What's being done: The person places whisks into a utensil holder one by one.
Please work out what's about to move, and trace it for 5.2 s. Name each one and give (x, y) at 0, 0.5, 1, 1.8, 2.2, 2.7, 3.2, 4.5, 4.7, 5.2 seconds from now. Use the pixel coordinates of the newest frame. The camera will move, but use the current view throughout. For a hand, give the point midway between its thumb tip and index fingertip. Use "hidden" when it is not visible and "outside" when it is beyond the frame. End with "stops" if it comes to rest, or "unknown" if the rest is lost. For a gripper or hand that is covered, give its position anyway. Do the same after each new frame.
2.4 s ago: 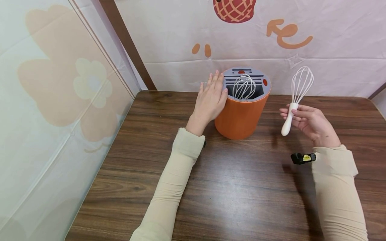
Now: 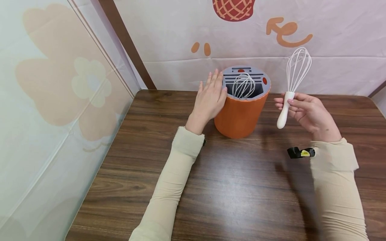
white whisk: (292, 88) (293, 88) (293, 86) (290, 83) (289, 82) (287, 80) (289, 77) (284, 70) (284, 68) (283, 66)
right hand: (277, 100) (278, 99) (278, 97) (276, 94) (274, 94) (273, 92) (273, 90) (267, 82) (267, 81) (266, 78)

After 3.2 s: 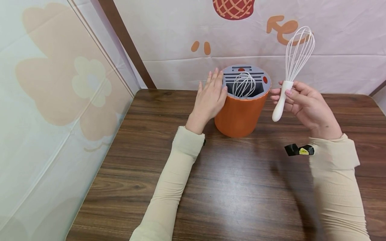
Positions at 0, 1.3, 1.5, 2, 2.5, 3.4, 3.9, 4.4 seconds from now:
white whisk: (290, 76) (285, 69) (285, 67) (284, 65) (284, 61) (285, 55) (291, 50) (286, 50)
right hand: (274, 89) (268, 81) (267, 80) (267, 77) (267, 73) (267, 67) (271, 60) (267, 59)

